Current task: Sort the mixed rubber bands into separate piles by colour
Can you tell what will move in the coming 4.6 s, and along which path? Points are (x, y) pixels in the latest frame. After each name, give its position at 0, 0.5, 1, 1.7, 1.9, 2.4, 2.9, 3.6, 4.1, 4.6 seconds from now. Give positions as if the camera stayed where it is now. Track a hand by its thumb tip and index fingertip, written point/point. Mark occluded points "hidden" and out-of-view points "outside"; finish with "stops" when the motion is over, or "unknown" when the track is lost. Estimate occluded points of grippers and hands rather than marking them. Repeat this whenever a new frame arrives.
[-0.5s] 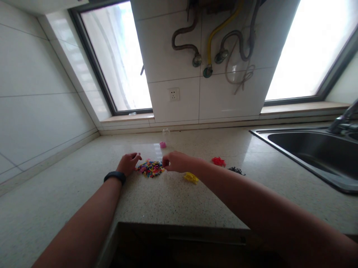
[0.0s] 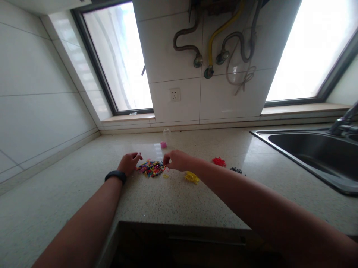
yellow rubber band: (165, 166) (169, 162) (214, 146) (230, 149) (230, 150) (229, 150) (229, 150) (228, 150) (226, 151) (201, 174)
right hand: (168, 166)/(164, 166) (173, 162)/(169, 162) (214, 148)/(213, 147) (231, 150)/(229, 148) (231, 151)/(229, 150) (230, 151)/(229, 150) (231, 150)/(228, 150) (231, 150)/(228, 150) (227, 152)/(225, 153) (203, 176)/(202, 175)

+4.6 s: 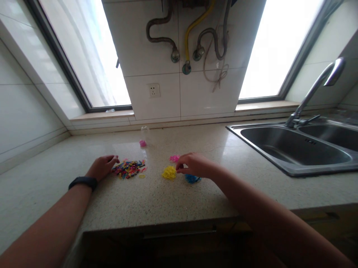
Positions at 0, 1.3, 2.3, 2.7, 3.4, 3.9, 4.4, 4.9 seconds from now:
right hand: (179, 172)/(178, 171) (213, 148)/(213, 150) stops

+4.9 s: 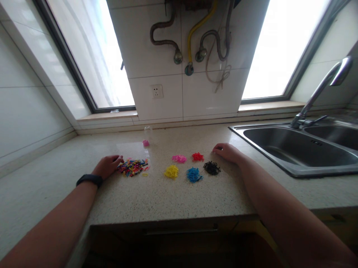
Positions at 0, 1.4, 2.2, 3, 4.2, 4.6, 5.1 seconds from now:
pink rubber band: hidden (128, 153) (175, 169) (178, 158) hidden hidden hidden
left hand: (123, 158)/(123, 163) (130, 153)/(128, 154) (174, 171)/(172, 169) (180, 159)/(178, 160) (158, 198)/(148, 202) stops

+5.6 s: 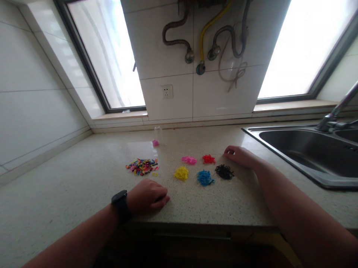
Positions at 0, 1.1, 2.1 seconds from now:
right hand: (225, 154)/(226, 155) (208, 146)/(206, 147) (169, 175)/(159, 177)

